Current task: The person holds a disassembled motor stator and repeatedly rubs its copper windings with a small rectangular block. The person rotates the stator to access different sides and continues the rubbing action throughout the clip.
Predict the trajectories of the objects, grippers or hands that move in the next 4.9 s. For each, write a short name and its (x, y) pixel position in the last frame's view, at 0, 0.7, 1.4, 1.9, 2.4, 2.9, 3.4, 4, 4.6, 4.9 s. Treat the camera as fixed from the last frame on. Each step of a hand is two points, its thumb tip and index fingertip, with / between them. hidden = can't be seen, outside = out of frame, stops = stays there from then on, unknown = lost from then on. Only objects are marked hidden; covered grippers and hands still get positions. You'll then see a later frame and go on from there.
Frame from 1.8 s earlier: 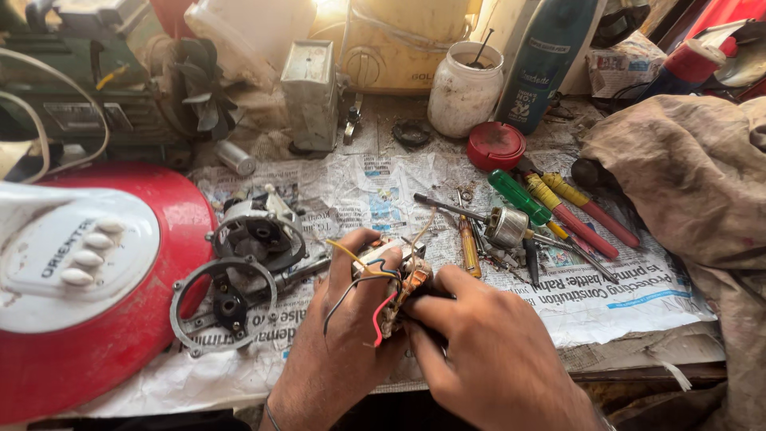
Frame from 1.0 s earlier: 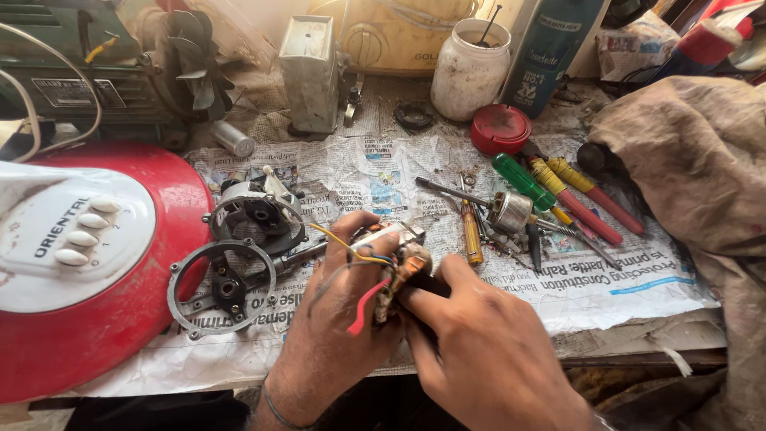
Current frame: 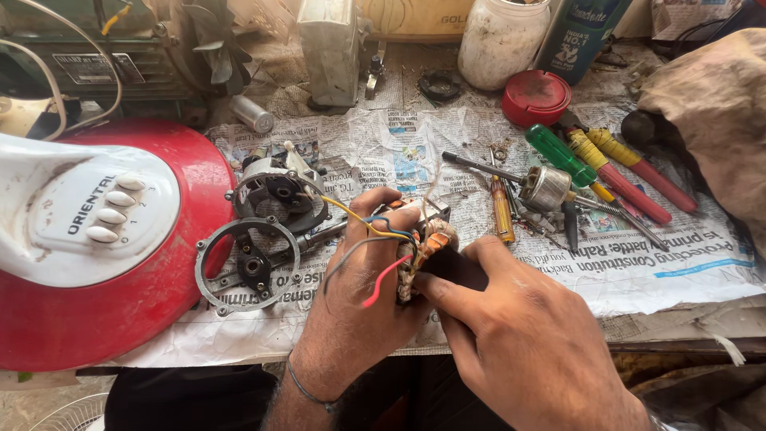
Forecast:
motor stator with colored wires: (416, 244) (422, 244) (401, 248) (410, 247) (421, 249) stops
dark folded sandpaper piece: (455, 273) (457, 269) (429, 281) (449, 286) (463, 280) (456, 286) (460, 275) (456, 282) (445, 282) (449, 290)
left hand: (427, 291)/(433, 225) (429, 292)/(416, 212) (417, 284)/(394, 214) (429, 279)/(404, 212) (441, 279)/(427, 194) (436, 281)/(425, 194) (439, 280)/(423, 194) (439, 279)/(428, 201) (433, 278)/(422, 194) (438, 281)/(421, 194)
right hand: (451, 318)/(425, 285) (446, 313)/(441, 297) (413, 300)/(411, 276) (434, 294)/(432, 268) (446, 283)/(445, 274) (437, 285)/(439, 275) (442, 280)/(438, 271) (435, 283)/(437, 277) (427, 299)/(439, 288) (432, 296)/(438, 282)

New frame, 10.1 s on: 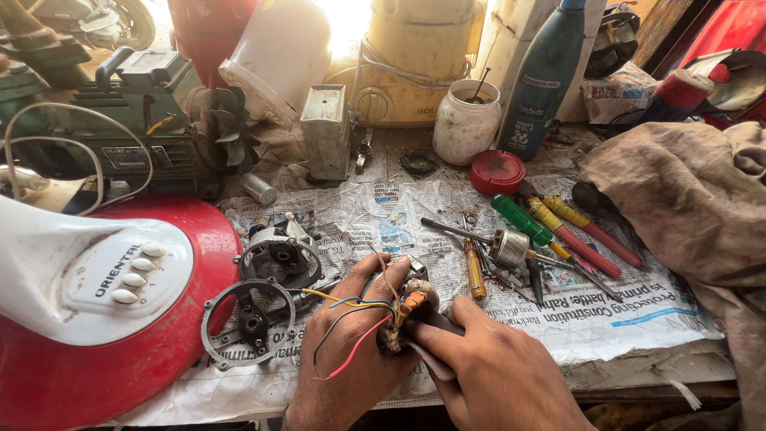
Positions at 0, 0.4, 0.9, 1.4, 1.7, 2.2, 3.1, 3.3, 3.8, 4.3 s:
dark folded sandpaper piece: (434, 339) (434, 337) (433, 339) (435, 338) (434, 335) (438, 338) (441, 346) (437, 347) (439, 350) (428, 353)
left hand: (419, 343)/(401, 257) (421, 341)/(404, 256) (415, 344)/(403, 256) (415, 341)/(405, 258) (419, 346)/(402, 255) (401, 340)/(399, 256) (425, 338)/(411, 261) (426, 347)/(393, 266) (426, 357)/(396, 275) (424, 356)/(391, 279)
right hand: (440, 367)/(419, 334) (438, 364)/(420, 334) (441, 367)/(418, 332) (437, 366)/(418, 332) (439, 365)/(420, 336) (442, 368)/(421, 336) (442, 368)/(425, 329) (433, 370)/(421, 335) (431, 370)/(422, 337) (425, 373)/(413, 343)

